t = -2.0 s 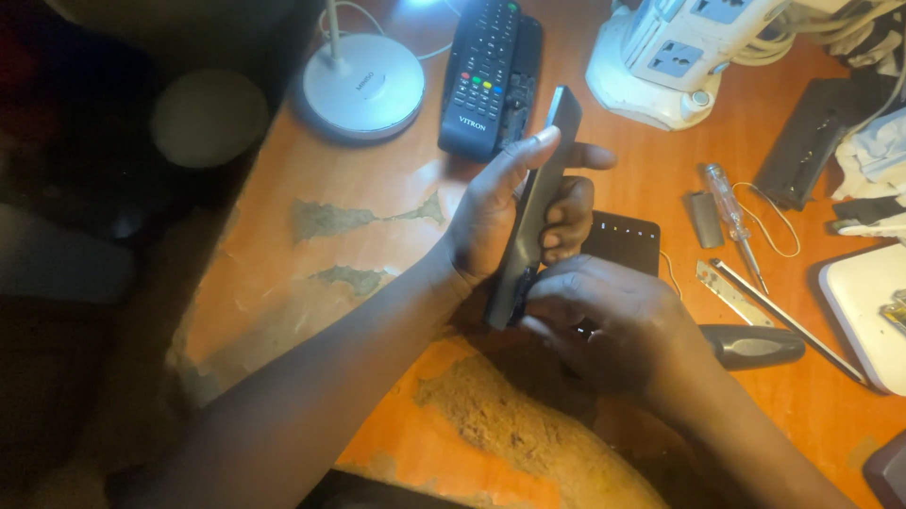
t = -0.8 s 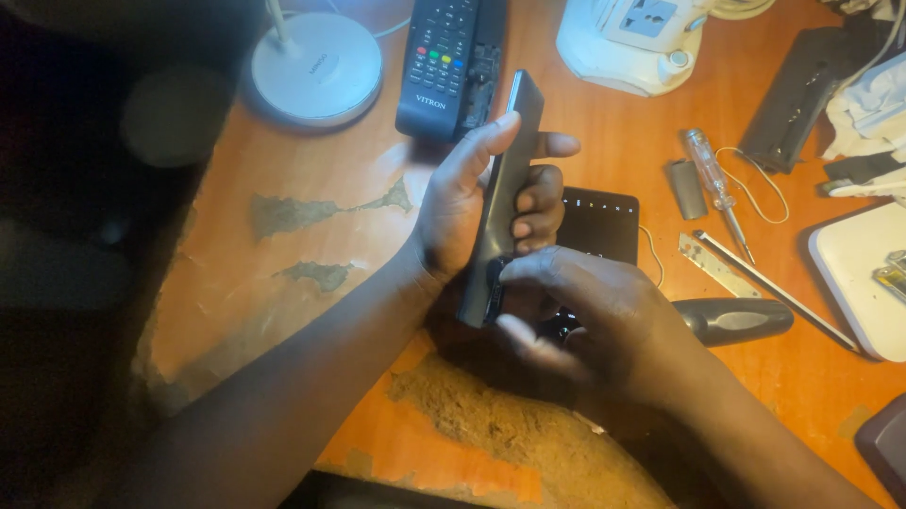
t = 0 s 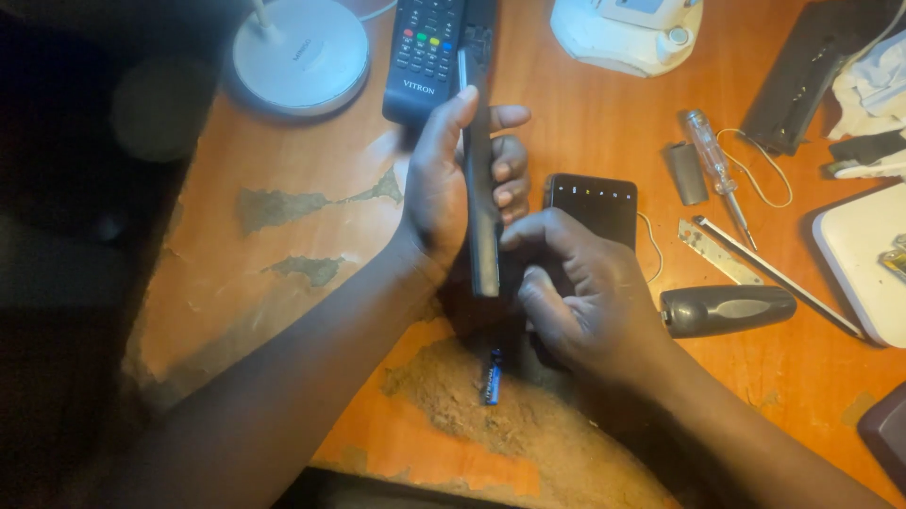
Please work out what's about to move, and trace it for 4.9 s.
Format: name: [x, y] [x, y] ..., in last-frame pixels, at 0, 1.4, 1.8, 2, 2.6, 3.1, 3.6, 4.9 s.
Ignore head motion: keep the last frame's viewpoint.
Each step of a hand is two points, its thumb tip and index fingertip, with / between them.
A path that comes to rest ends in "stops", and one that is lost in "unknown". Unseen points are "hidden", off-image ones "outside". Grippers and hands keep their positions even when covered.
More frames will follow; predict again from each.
black remote body (back casing): [480, 173] [512, 177] [488, 161] [481, 158] [490, 164] [492, 169] [525, 178] [553, 158]
black remote keypad cover: hidden hidden hidden hidden hidden hidden [506, 175] [537, 148]
blue AAA battery: [493, 376] [493, 376] [493, 376] [493, 376] hidden hidden [693, 238] [703, 221]
left hand: [472, 95]/[529, 124] [495, 103]/[560, 120] [466, 79]/[533, 97] [465, 71]/[524, 99] [490, 80]/[530, 116] [509, 90]/[536, 118] [543, 118]/[522, 106] [578, 148]/[566, 113]
right hand: [538, 280]/[507, 257] [515, 264]/[537, 271] [551, 252]/[541, 246] [500, 373]/[520, 361] [513, 389]/[507, 384] [564, 309]/[544, 303] [686, 196]/[683, 181] [563, 276]/[551, 192]

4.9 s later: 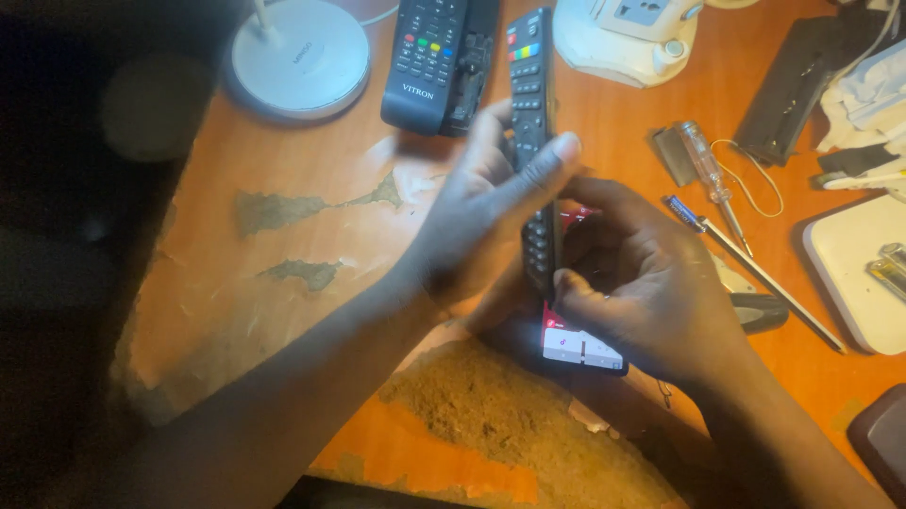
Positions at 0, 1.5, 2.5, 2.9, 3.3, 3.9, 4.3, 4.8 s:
black remote body (back casing): [546, 163] [652, 231] [620, 235] [621, 224] [624, 224] [627, 216] [624, 212] [566, 117]
black remote keypad cover: [531, 153] [633, 203] [527, 164] [537, 153] stops
green circuit board: hidden hidden [611, 220] [614, 210] [617, 210] [621, 201] [618, 197] hidden
left hand: [571, 153]/[559, 118] [567, 304]/[641, 197] [517, 173]/[512, 145] [589, 179]/[581, 233] [589, 188]/[594, 249] [575, 183]/[594, 232] [574, 186]/[589, 231] [570, 170]/[581, 137]
right hand: [555, 280]/[544, 196] [749, 163]/[721, 123] [686, 164]/[692, 117] [691, 171]/[702, 109] [694, 171]/[705, 107] [706, 153]/[719, 94] [709, 148]/[723, 86] [578, 225]/[584, 169]

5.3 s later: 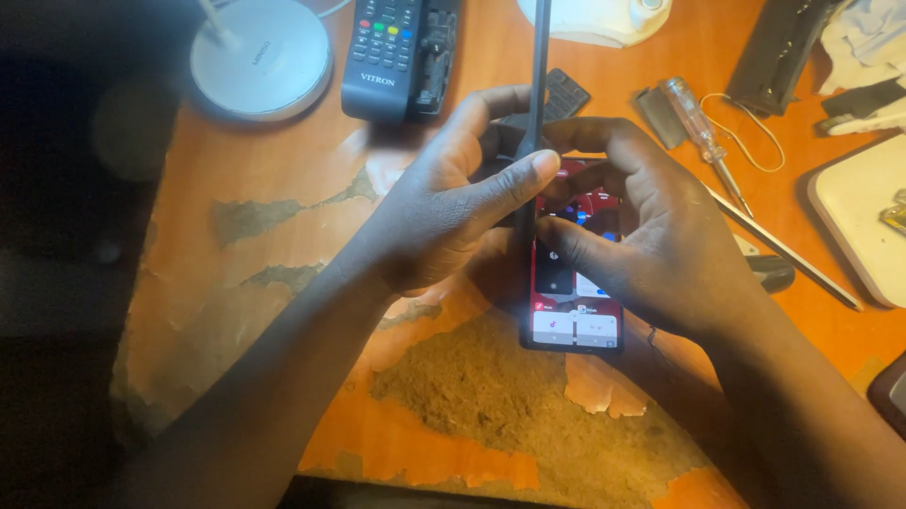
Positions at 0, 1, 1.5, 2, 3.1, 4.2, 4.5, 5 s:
black remote body (back casing): [537, 99] [470, 75] [463, 102] stops
green circuit board: hidden [587, 109] [577, 186] [588, 193] [581, 172] [592, 183] [592, 175] [605, 324]
left hand: [546, 161]/[552, 104] [474, 108]/[487, 96] [482, 82]/[507, 113] [501, 102]/[511, 138] [485, 95]/[516, 99] [495, 102]/[523, 138] [509, 125]/[530, 155] [590, 222]/[552, 271]
right hand: [544, 228]/[547, 143] [590, 195]/[557, 165] [613, 250]/[575, 231] [628, 269]/[581, 242] [611, 258]/[612, 154] [607, 275]/[641, 176] [609, 280]/[644, 172] [643, 232]/[624, 248]

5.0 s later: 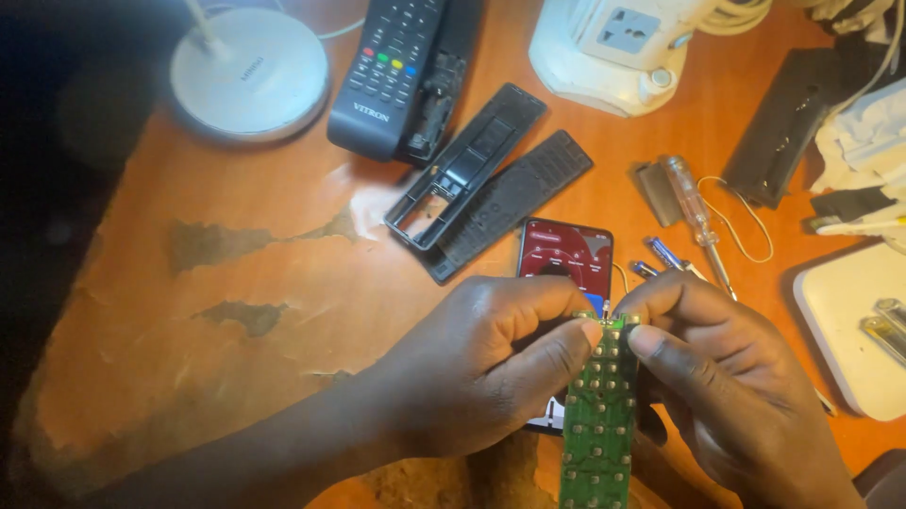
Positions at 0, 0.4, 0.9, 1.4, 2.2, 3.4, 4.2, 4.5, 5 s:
left hand: [594, 326]/[546, 371] [598, 330]/[561, 379] [600, 333]/[563, 379] [598, 332]/[562, 381] [599, 333]/[566, 383] [590, 334]/[574, 384] [583, 333]/[558, 380] [586, 327]/[569, 378] [583, 329]/[546, 379]
right hand: [644, 334]/[621, 344] [653, 337]/[626, 345] [655, 342]/[628, 352] [653, 341]/[622, 349] [652, 340]/[618, 350] [649, 352]/[621, 358] [647, 349]/[616, 358] stops

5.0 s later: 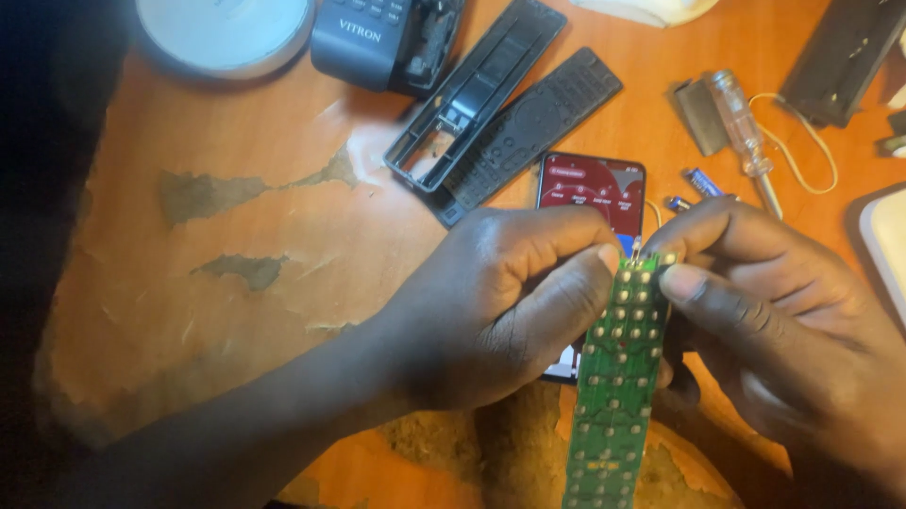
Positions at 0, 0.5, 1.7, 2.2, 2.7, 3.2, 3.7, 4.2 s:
green circuit board: [617, 385] [607, 382] [717, 246] [652, 163] [652, 153] [661, 144] [650, 146] [666, 136]
left hand: [610, 255]/[566, 316] [592, 253]/[556, 305] [652, 365]/[602, 377] [625, 276]/[565, 299] [608, 288]/[599, 292] [582, 310]/[614, 278] [607, 300]/[586, 277] [570, 293]/[595, 273]
right hand: [680, 277]/[646, 290] [664, 276]/[649, 275] [772, 196]/[747, 211] [673, 295]/[633, 294] [664, 295]/[649, 310] [648, 284]/[652, 311] [638, 292]/[620, 296] [648, 277]/[647, 299]

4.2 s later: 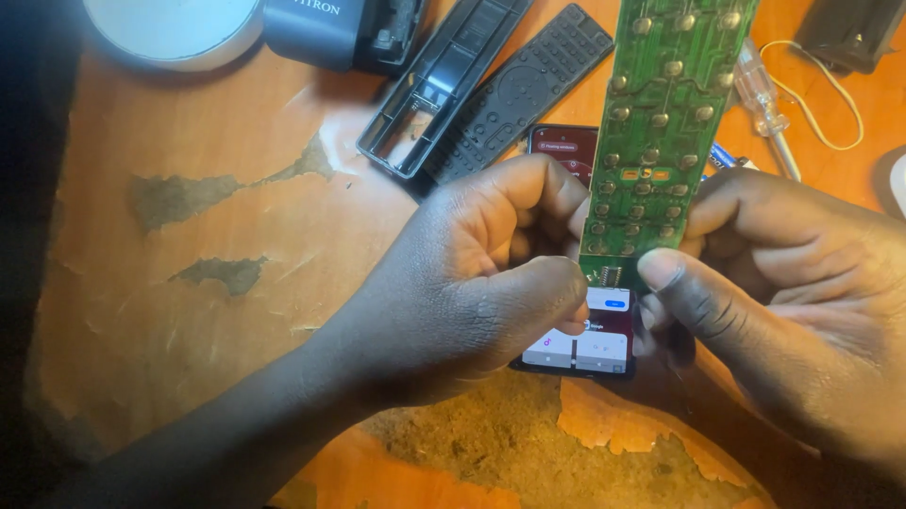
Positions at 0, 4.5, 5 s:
green circuit board: [665, 99] [585, 140] [596, 145]
left hand: [564, 284]/[590, 261] [596, 271]/[629, 251] [595, 279]/[635, 267]

